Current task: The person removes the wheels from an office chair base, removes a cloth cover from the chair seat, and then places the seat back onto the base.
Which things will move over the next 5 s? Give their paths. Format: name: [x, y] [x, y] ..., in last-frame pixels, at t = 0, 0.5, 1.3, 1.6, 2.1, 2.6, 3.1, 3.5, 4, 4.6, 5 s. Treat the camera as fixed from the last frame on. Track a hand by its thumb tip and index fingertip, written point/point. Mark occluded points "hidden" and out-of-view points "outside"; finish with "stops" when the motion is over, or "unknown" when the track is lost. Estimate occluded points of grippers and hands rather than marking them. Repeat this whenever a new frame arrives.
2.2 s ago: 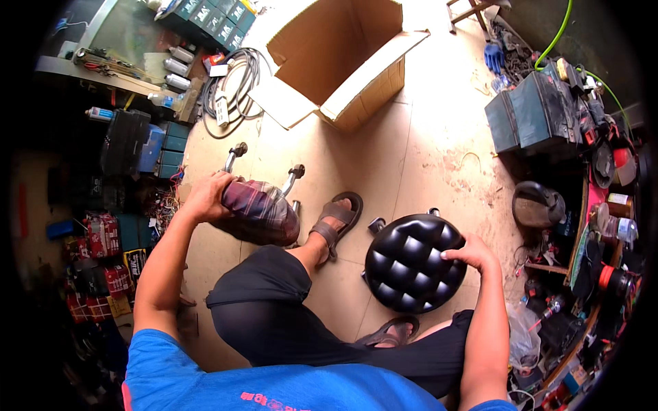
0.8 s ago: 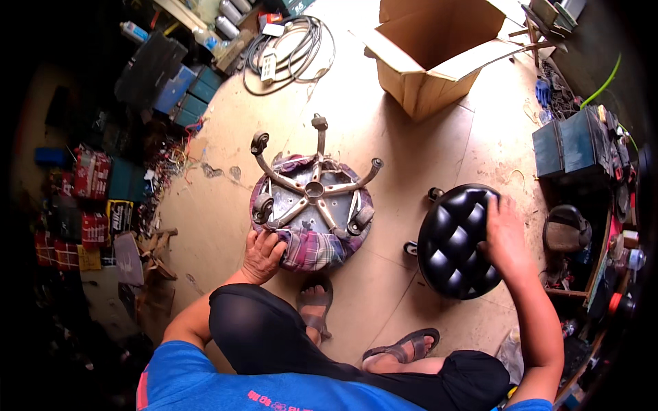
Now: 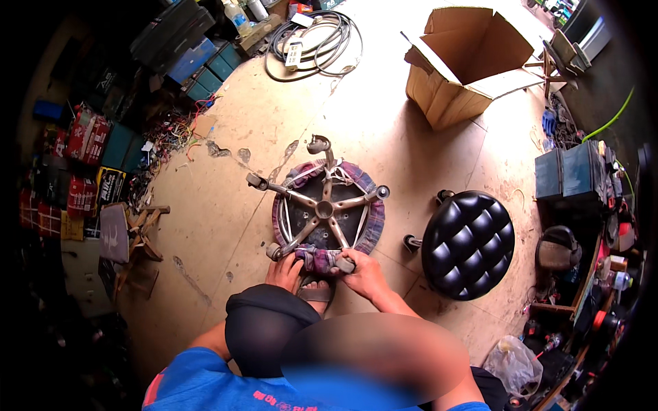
white cloth tie strip: [338, 181] [338, 181] [341, 178] [339, 179] [335, 175] [329, 177] [341, 186] [344, 192] [344, 200] [335, 197] [334, 199]
left hand: [298, 279]/[300, 261] [326, 213]/[332, 210] [344, 189]/[341, 182] [336, 192]/[334, 185] [322, 174]/[321, 172] [314, 174]/[316, 170] [319, 183]/[322, 183] [324, 195]/[323, 188] [320, 203]/[325, 197] stops
right hand: [332, 271]/[339, 259] [330, 274]/[338, 255] [334, 275]/[342, 252] [357, 228]/[362, 216] [347, 199]/[355, 181] [339, 183]/[340, 171] [353, 204]/[359, 193] [354, 199]/[356, 198] [357, 199]/[356, 196] [329, 203]/[333, 203] [335, 201]/[336, 202]

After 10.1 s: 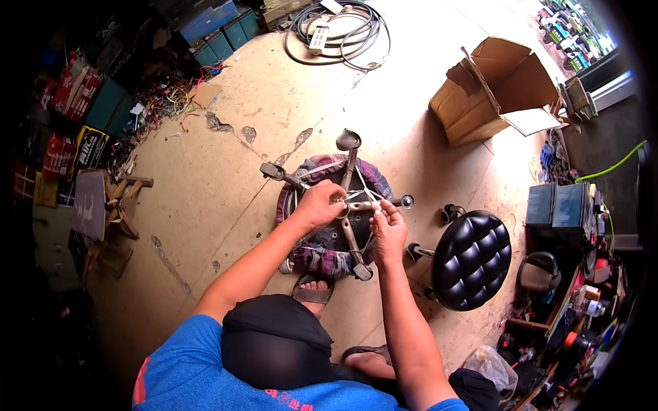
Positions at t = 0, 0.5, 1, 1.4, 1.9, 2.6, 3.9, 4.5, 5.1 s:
white cloth tie strip: [360, 197] [356, 188] [347, 180] [346, 187] [344, 187] [348, 189] [346, 192] [344, 192] [348, 188]
left hand: [343, 206]/[343, 197] [338, 188]/[340, 182] [337, 174]/[338, 171] [338, 179]/[339, 177] [342, 178]/[342, 175] [341, 196]/[342, 191] [339, 194]/[341, 188] [337, 191]/[335, 190] [339, 186]/[340, 187]
right hand: [376, 210]/[379, 200] [372, 208]/[381, 189] [358, 197]/[357, 186] [352, 194]/[351, 191] [347, 198]/[348, 190] [348, 195]/[349, 192] [353, 195]/[354, 191] [352, 199]/[355, 193] [357, 193]/[357, 193]

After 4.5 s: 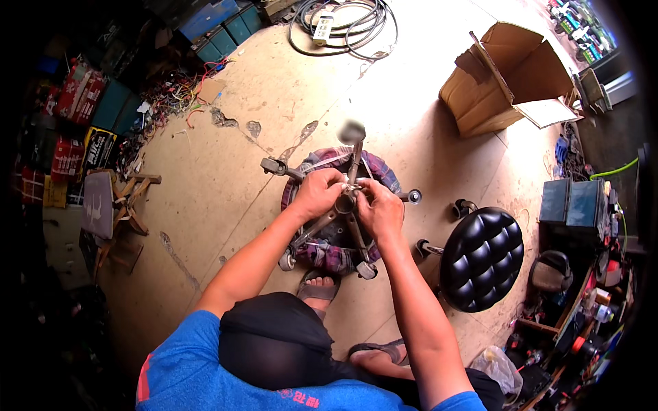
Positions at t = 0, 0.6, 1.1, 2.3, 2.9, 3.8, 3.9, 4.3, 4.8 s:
white cloth tie strip: [350, 186] [354, 182] [358, 184] [372, 169] [378, 175] stops
left hand: [342, 185]/[341, 183] [345, 180]/[346, 181] [338, 175]/[338, 171] [351, 190]/[353, 171] [367, 179]/[368, 176] [374, 181]/[374, 169] [372, 181]/[369, 174] [380, 175]/[381, 163] [370, 172]/[377, 170]
right hand: [358, 193]/[361, 187] [363, 187]/[364, 187] [380, 190]/[378, 178] [382, 172]/[377, 174] [385, 173]/[386, 176] [410, 148]/[399, 148] [416, 146]/[405, 145] [396, 156]/[387, 150] [394, 175]/[385, 162]

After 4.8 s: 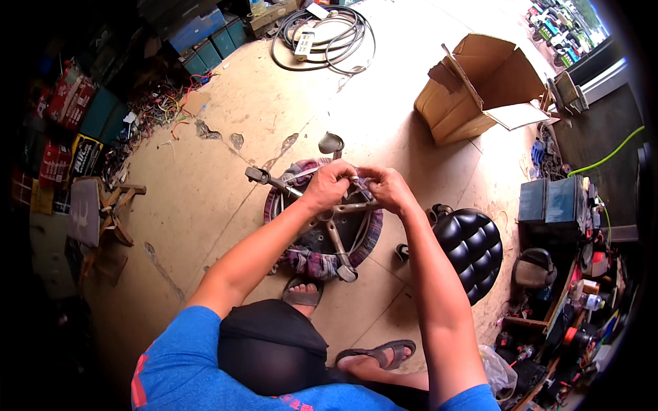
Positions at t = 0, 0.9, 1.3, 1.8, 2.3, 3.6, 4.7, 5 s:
white cloth tie strip: [359, 183] [351, 179] [367, 182] [378, 179] [354, 195] [440, 164] [397, 170] [397, 170]
left hand: [347, 181]/[353, 178] [343, 180]/[351, 173] [343, 184]/[354, 169] [345, 187]/[352, 179] [344, 186]/[350, 180] [347, 179]/[350, 176] [347, 226]/[347, 213] [355, 217]/[357, 206]
right hand: [370, 183]/[361, 171] [370, 174]/[361, 167] [386, 159]/[377, 156] [414, 155]/[411, 150] [355, 199]/[361, 201] [474, 156]/[472, 154] [368, 232]/[369, 236] [366, 229]/[369, 228]

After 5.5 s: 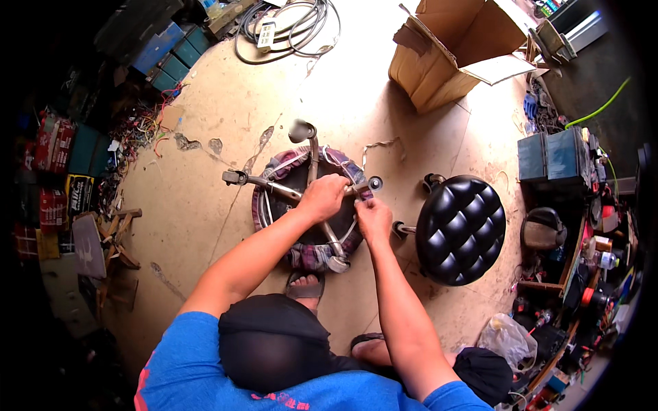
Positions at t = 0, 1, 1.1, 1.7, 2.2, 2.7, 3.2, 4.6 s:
white cloth tie strip: [264, 203] [264, 203] [264, 203] [264, 203] [264, 203] [277, 256] [286, 255] [213, 240]
left hand: [344, 189]/[347, 184] [322, 268]/[324, 250] [323, 271]/[326, 252] [323, 286]/[326, 271] [309, 290]/[315, 271] [317, 302]/[335, 284] [326, 292]/[347, 276] [264, 228]/[262, 222]
right hand: [360, 204]/[363, 210] [357, 221]/[378, 211] [360, 223]/[377, 213] [371, 226]/[377, 213] [370, 225]/[379, 212] [355, 230]/[370, 214] [341, 253]/[364, 223] [355, 253]/[360, 243]

